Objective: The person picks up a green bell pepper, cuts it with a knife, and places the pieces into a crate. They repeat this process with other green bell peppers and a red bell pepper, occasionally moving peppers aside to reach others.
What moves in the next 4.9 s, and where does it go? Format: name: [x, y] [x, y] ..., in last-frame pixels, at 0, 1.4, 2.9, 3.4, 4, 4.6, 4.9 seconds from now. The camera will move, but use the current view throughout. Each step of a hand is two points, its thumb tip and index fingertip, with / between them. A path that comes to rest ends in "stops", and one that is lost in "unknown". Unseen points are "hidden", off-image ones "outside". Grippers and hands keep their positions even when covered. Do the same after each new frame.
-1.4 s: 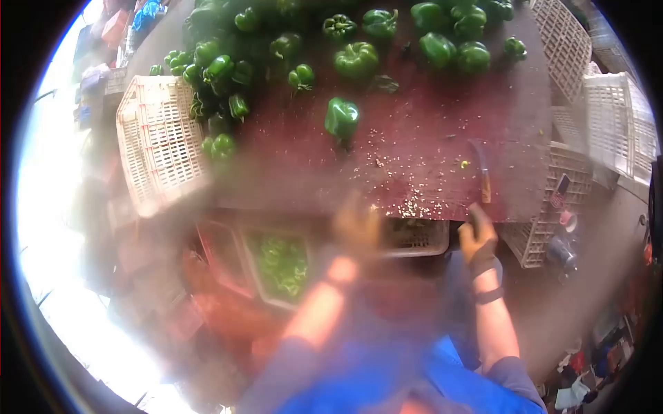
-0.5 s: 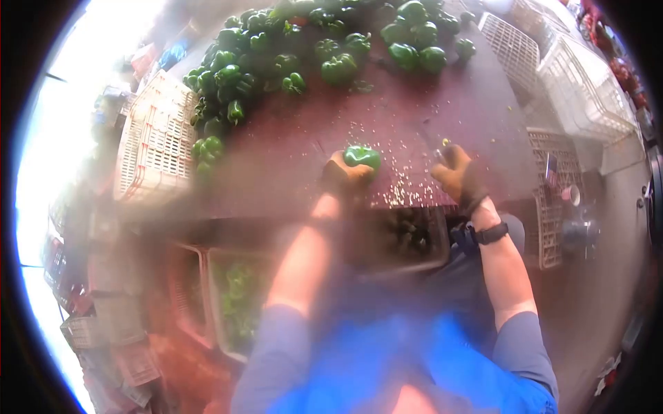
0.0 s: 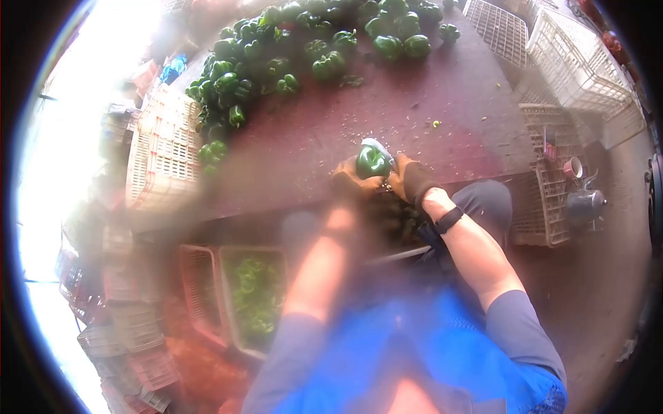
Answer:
curved knife: [380, 151] hidden [386, 126] [391, 133] [396, 155] hidden hidden
green bell pepper: [372, 162] [376, 154] [369, 137] [382, 140] [382, 153] [357, 132] [355, 140]
left hand: [381, 174]/[362, 159] [382, 165]/[374, 145] [379, 153]/[356, 125] [388, 165]/[377, 132] [389, 167]/[378, 141] [368, 140]/[358, 120] [359, 143]/[348, 130]
right hand: [393, 172]/[398, 165] [380, 157]/[393, 150] [384, 146]/[389, 148] [386, 164]/[383, 160] [388, 167]/[388, 162] [396, 159]/[395, 159] [404, 162]/[401, 155]

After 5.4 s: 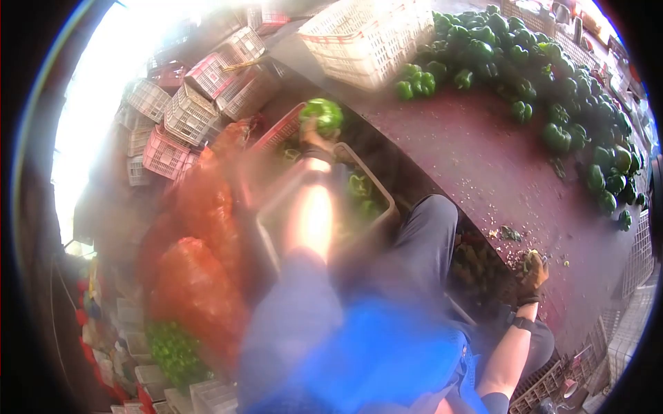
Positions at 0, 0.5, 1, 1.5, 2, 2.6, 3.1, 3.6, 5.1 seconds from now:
curved knife: hidden hidden [532, 251] [576, 232] [584, 192] [582, 194] [584, 194] [582, 197] [581, 199]
red bell pepper: [553, 71] [553, 71] [553, 71] [553, 71] [553, 71] [553, 71] [553, 71] [553, 71] [537, 92]
left hand: [312, 114]/[319, 114] [489, 200]/[493, 187] [491, 290]/[500, 279] [508, 199]/[512, 182] [545, 121]/[546, 103] [582, 68]/[577, 48] [564, 74]/[562, 66] [566, 66]/[560, 61] [557, 76]/[555, 66]
right hand: [537, 254]/[535, 252] [540, 255]/[532, 255] [531, 265]/[525, 265] [568, 244]/[566, 247] [587, 206]/[591, 203] [589, 208]/[593, 200] [590, 206]/[593, 196] [590, 208]/[592, 199] [588, 211]/[592, 203]

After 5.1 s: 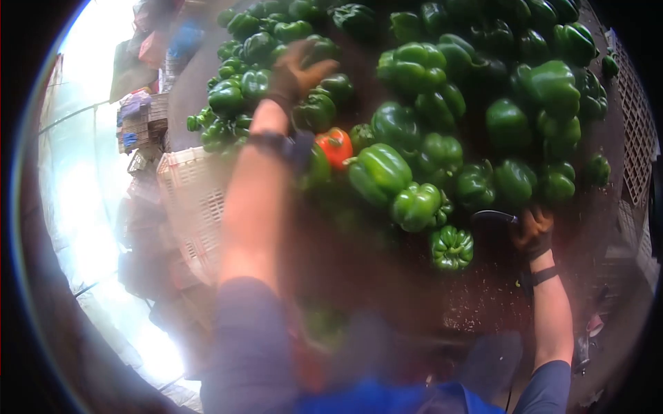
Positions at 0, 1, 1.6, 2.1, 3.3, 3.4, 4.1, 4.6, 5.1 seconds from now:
curved knife: [497, 216] [504, 207] [513, 199] [511, 232] [452, 351] [440, 351] [425, 342] [445, 367] [463, 363]
green bell pepper: [314, 166] [338, 231] [317, 222] [355, 247] [380, 302] [387, 299] [413, 310] [428, 341] [427, 343]
red bell pepper: [334, 148] [358, 213] [349, 206] [359, 207] [360, 251] stops
large green bell pepper: [379, 173] [390, 227] [425, 265] stops
green bell pepper: [416, 206] [433, 239] [429, 283] stops
green bell pepper with stem: [474, 186] [450, 220] [455, 235] [455, 235] hidden hidden hidden hidden hidden
left hand: [331, 64]/[316, 41] [394, 172]/[400, 125] [303, 184]/[325, 161] [341, 206]/[330, 181] [378, 320]/[370, 303] [384, 318]/[377, 305] [405, 341]/[407, 328] [413, 377]/[412, 371] [414, 373]/[415, 367]
right hand: [517, 223]/[520, 208] [518, 216]/[522, 202] [519, 211]/[525, 199] [495, 246]/[494, 235] [442, 356]/[444, 349] [434, 357]/[436, 350] [423, 353]/[429, 341] [429, 371]/[428, 361] [435, 368]/[435, 368]

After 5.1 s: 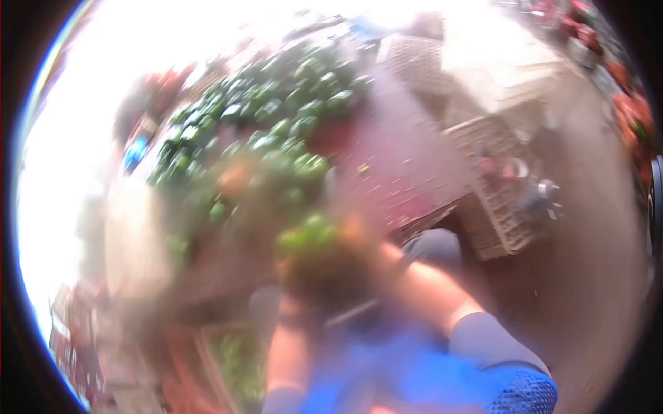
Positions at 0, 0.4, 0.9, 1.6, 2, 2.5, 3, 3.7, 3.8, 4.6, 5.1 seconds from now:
curved knife: [331, 191] hidden hidden hidden [319, 211] [330, 202] [343, 214] hidden hidden [333, 230] [322, 229]
green bell pepper: [309, 237] [308, 244] [311, 246] [318, 252] [315, 246] [322, 251] [331, 245] [175, 338] [166, 357] hidden hidden
left hand: [298, 249]/[292, 235] [295, 255]/[294, 243] [312, 263]/[308, 235] [328, 257]/[324, 229] [323, 253]/[317, 228] [306, 250]/[307, 227] [318, 250]/[313, 230] [165, 350]/[165, 337] [167, 358]/[171, 347] [320, 249]/[319, 237] [318, 253]/[324, 248]
right hand: [326, 245]/[320, 235] [323, 251]/[321, 239] [323, 250]/[321, 239] [325, 250]/[324, 235] [321, 248]/[323, 244] [324, 245]/[321, 242] [331, 229]/[329, 215] [322, 238]/[321, 233] [321, 243]/[319, 236] [329, 251]/[322, 240] [330, 251]/[326, 243]

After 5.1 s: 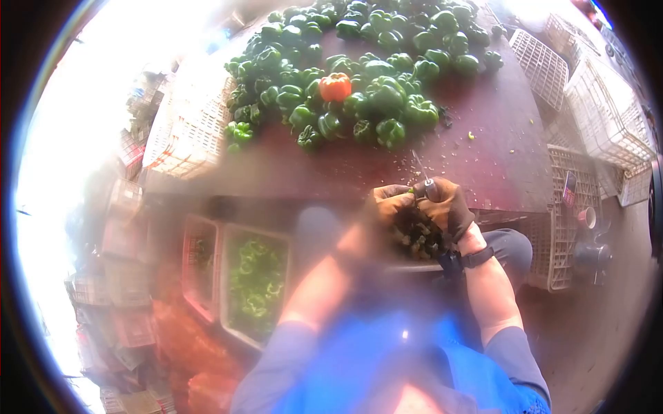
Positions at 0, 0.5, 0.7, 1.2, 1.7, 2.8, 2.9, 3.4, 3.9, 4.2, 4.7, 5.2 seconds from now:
curved knife: [423, 174] [415, 193] [404, 186] [401, 181] [403, 169] hidden hidden [420, 183] [397, 167] [404, 177] hidden hidden
red bell pepper: [335, 87] [335, 87] [335, 87] [335, 87] [335, 87] [396, 174] [396, 169] [393, 168] [388, 167] [389, 164] [409, 179] [441, 183]
left hand: [412, 196]/[417, 193] [279, 209]/[281, 201] [242, 240]/[244, 236] [255, 228]/[248, 221] [347, 85]/[339, 72] [406, 169]/[412, 168] [390, 167]/[396, 167] [394, 171]/[391, 160] [401, 179]/[382, 157] [395, 173]/[377, 158] [399, 175]/[405, 163] [437, 190]/[446, 184]
right hand: [421, 199]/[420, 190] [412, 211]/[407, 205] [415, 212]/[411, 207] [416, 204]/[413, 201] [424, 205]/[418, 188] [444, 198]/[446, 191] [448, 202]/[450, 193] [417, 193]/[420, 191] [410, 188]/[414, 182] [414, 195]/[416, 191] [423, 204]/[428, 180] [428, 192]/[428, 175]

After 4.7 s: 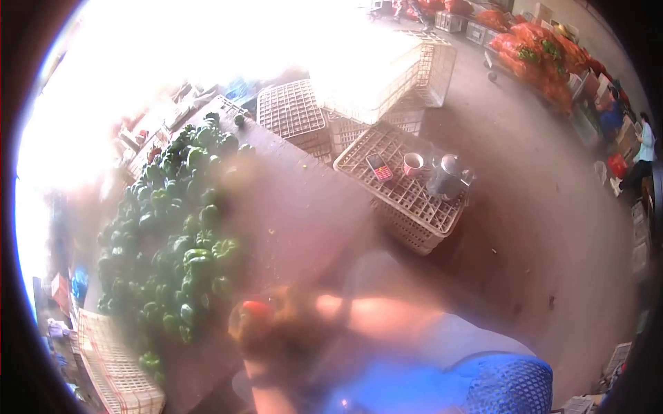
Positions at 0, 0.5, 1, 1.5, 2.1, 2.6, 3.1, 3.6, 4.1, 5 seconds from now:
curved knife: hidden hidden hidden [274, 279] [253, 296] [270, 292] [268, 291] [267, 289] hidden hidden
red bell pepper: [255, 310] [262, 303] [256, 296] [257, 300] [270, 316] [257, 314] [257, 318] [256, 317] [229, 333] outside
left hand: [244, 317]/[244, 303] [262, 311]/[267, 299] [258, 318]/[254, 298] [256, 328]/[247, 300] [279, 331]/[264, 305] [253, 330]/[248, 307] [259, 329]/[255, 306] [264, 327]/[254, 308] [230, 340]/[222, 327] outside/[139, 412]
right hand: [273, 320]/[264, 300] [266, 312]/[259, 299] [267, 295]/[262, 294] [279, 309]/[270, 301] [279, 322]/[269, 319] [268, 314]/[261, 311] [268, 319]/[261, 316] [265, 312]/[262, 307] [268, 308]/[266, 305] [293, 339]/[292, 335]

